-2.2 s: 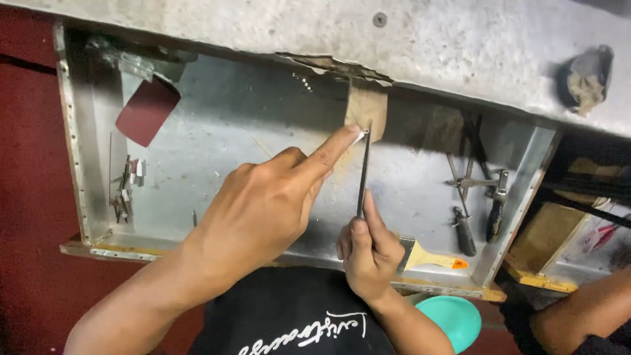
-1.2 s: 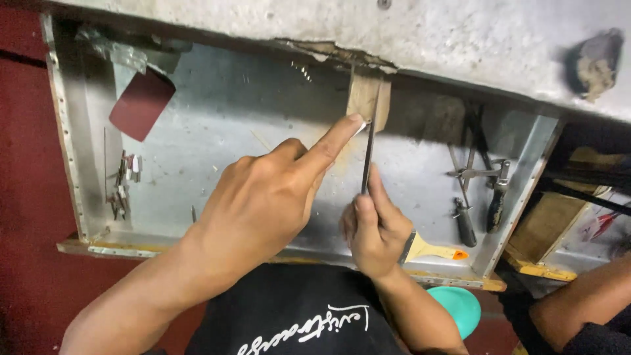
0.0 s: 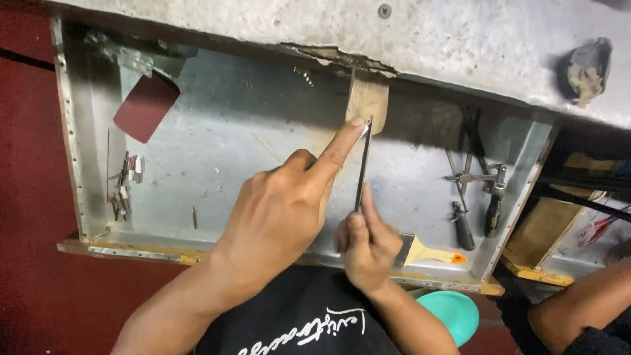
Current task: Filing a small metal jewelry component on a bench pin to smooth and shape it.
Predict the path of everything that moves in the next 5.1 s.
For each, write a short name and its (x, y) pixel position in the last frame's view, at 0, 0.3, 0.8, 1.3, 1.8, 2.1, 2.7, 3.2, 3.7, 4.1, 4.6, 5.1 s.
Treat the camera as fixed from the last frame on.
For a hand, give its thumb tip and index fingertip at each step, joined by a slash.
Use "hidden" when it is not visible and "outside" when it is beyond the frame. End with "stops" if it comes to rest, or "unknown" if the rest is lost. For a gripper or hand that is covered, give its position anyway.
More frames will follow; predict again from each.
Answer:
metal hand file: (363, 173) (376, 172) (422, 172) (403, 215) (412, 205) (411, 202) (386, 176) (386, 186) (372, 157) (375, 166) (385, 174) (379, 156)
red-handled pliers: hidden hidden hidden (354, 246) (357, 254) (355, 250) (307, 146) (307, 139) (310, 141) (311, 142) stops
small silver jewelry component: (368, 123) (363, 122) (370, 166) (386, 233) (393, 244) (392, 240) (361, 135) (362, 128) (364, 130) (365, 131) stops
left hand: (318, 176)/(355, 125) (324, 170)/(352, 122) (331, 210)/(360, 157) (335, 261)/(387, 227) (329, 269)/(384, 235) (330, 265)/(382, 227) (295, 169)/(350, 129) (294, 144)/(355, 126) (300, 143)/(357, 125) (304, 138)/(358, 127) (299, 141)/(359, 125) (307, 144)/(360, 120)
right hand: (358, 217)/(369, 187) (380, 205)/(382, 174) (388, 200)/(402, 174) (380, 238)/(386, 222) (384, 248)/(386, 232) (384, 245)/(387, 228) (395, 220)/(403, 193) (400, 229)/(404, 205) (385, 203)/(394, 185) (388, 208)/(397, 191) (398, 215)/(403, 200) (404, 202)/(396, 189)

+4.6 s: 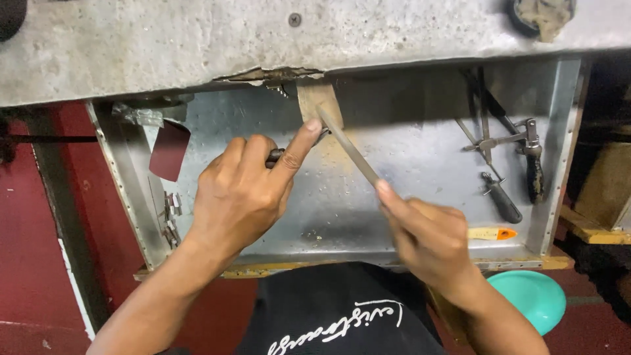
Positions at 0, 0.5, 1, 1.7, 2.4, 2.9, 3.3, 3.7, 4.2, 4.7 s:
metal hand file: (363, 165) (351, 149) (367, 165) (357, 158) (351, 151) (360, 168) (354, 141) (355, 164) (348, 149) (376, 168)
red-handled pliers: (279, 155) (276, 155) (278, 155) (278, 155) (275, 157) (276, 159) (276, 156) (277, 156) (278, 154) (299, 177)
left hand: (269, 154)/(313, 126) (273, 155)/(310, 122) (272, 152)/(312, 124) (270, 152)/(312, 124) (274, 160)/(311, 123) (270, 159)/(311, 125) (272, 154)/(312, 123) (265, 153)/(313, 125) (275, 153)/(311, 126) (310, 185)/(310, 131)
right hand: (389, 203)/(383, 187) (389, 188)/(372, 178) (389, 210)/(387, 188) (384, 201)/(379, 184) (383, 191)/(370, 178) (399, 214)/(379, 199) (390, 183)/(374, 170) (391, 211)/(377, 195) (380, 193)/(370, 175) (392, 197)/(396, 175)

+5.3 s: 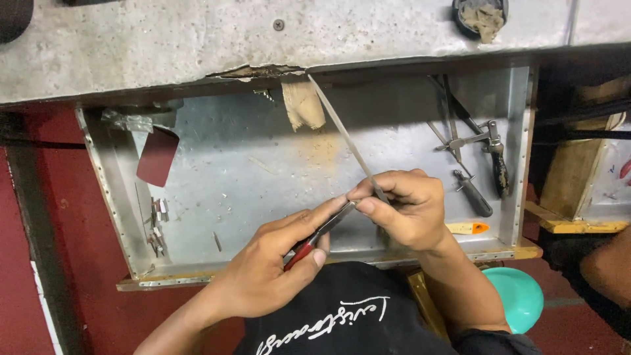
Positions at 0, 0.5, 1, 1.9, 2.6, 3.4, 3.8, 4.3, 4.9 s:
metal hand file: (355, 151) (352, 144) (329, 145) (346, 162) (339, 157) (330, 151) (331, 145) (353, 164) (357, 166)
red-handled pliers: (314, 237) (265, 156) (268, 150) (267, 150) (266, 150) (267, 150) (267, 148) (268, 150) (289, 165)
small silver jewelry component: (353, 202) (312, 125) stops
left hand: (321, 251)/(343, 199) (264, 163)/(295, 128) (261, 152)/(305, 118) (259, 151)/(304, 118) (257, 149)/(302, 118) (264, 149)/(299, 124) (264, 145)/(300, 123) (261, 148)/(302, 122) (298, 180)/(295, 124)
right hand: (361, 201)/(357, 192) (369, 189)/(376, 156) (354, 196)/(347, 162) (367, 202)/(363, 173) (359, 199)/(355, 167) (356, 192)/(353, 157) (359, 175)/(352, 159) (374, 193)/(372, 176) (370, 189)/(369, 166)

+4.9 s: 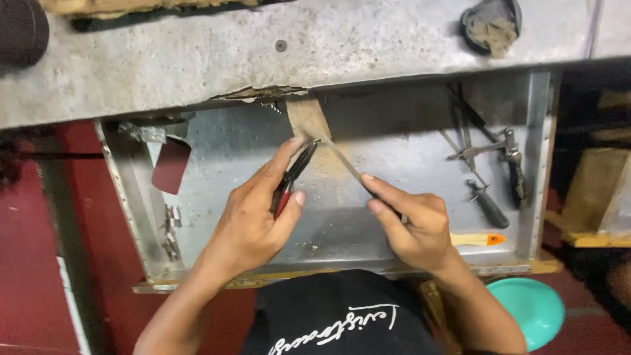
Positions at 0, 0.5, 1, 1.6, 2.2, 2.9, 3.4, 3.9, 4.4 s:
metal hand file: (360, 179) (361, 175) (349, 158) (348, 158) (360, 150) (340, 163) (354, 176) (360, 167) (351, 167)
red-handled pliers: (289, 180) (280, 181) (294, 185) (289, 185) (275, 172) (268, 164) (269, 165) (290, 178) (300, 168)
small silver jewelry component: (317, 141) (306, 144) (309, 141) (305, 141) (319, 137) hidden hidden (311, 145) (315, 144)
left hand: (299, 195)/(296, 140) (288, 192)/(302, 138) (300, 196)/(307, 140) (295, 193)/(302, 138) (287, 184)/(307, 143) (254, 161)/(307, 144) (253, 163)/(307, 143) (286, 193)/(301, 147) (290, 192)/(307, 144)
right hand: (373, 202)/(372, 179) (378, 207)/(373, 183) (355, 201)/(359, 174) (352, 202)/(357, 176) (378, 196)/(373, 163) (367, 205)/(357, 173) (380, 217)/(372, 187) (372, 206)/(375, 182) (359, 207)/(361, 181)

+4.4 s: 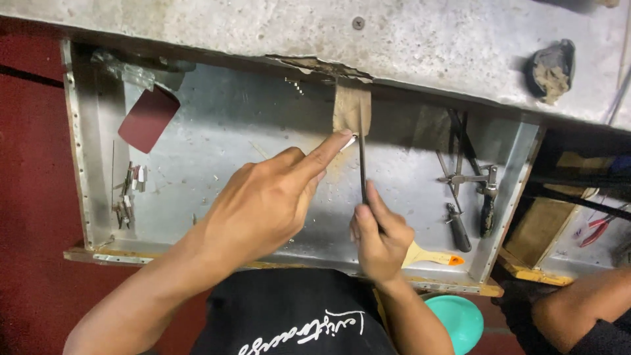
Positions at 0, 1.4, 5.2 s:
metal hand file: (363, 168) (424, 170) (356, 153)
red-handled pliers: (332, 158) (330, 229) hidden
small silver jewelry component: (355, 137) (381, 208) hidden
left hand: (313, 180)/(346, 135) (307, 258)/(356, 195) unknown
right hand: (362, 209)/(370, 184) (387, 207)/(386, 202) (364, 185)/(360, 172)

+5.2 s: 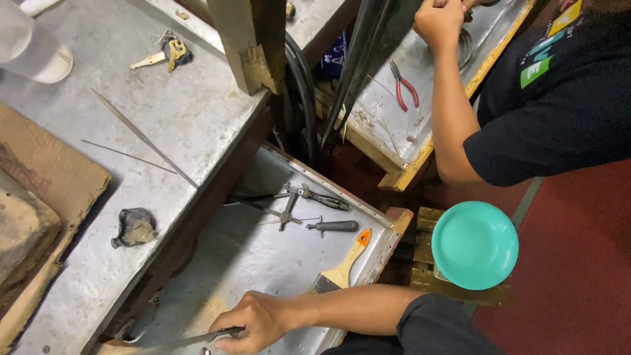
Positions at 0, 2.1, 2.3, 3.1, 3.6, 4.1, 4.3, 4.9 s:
metal hand file: (187, 341) (193, 326) (195, 333) (189, 346) (241, 335) (251, 336) (243, 339) (191, 340)
right hand: (219, 342)/(213, 334) (215, 354)/(216, 348) outside outside outside outside outside (219, 350)/(204, 339)

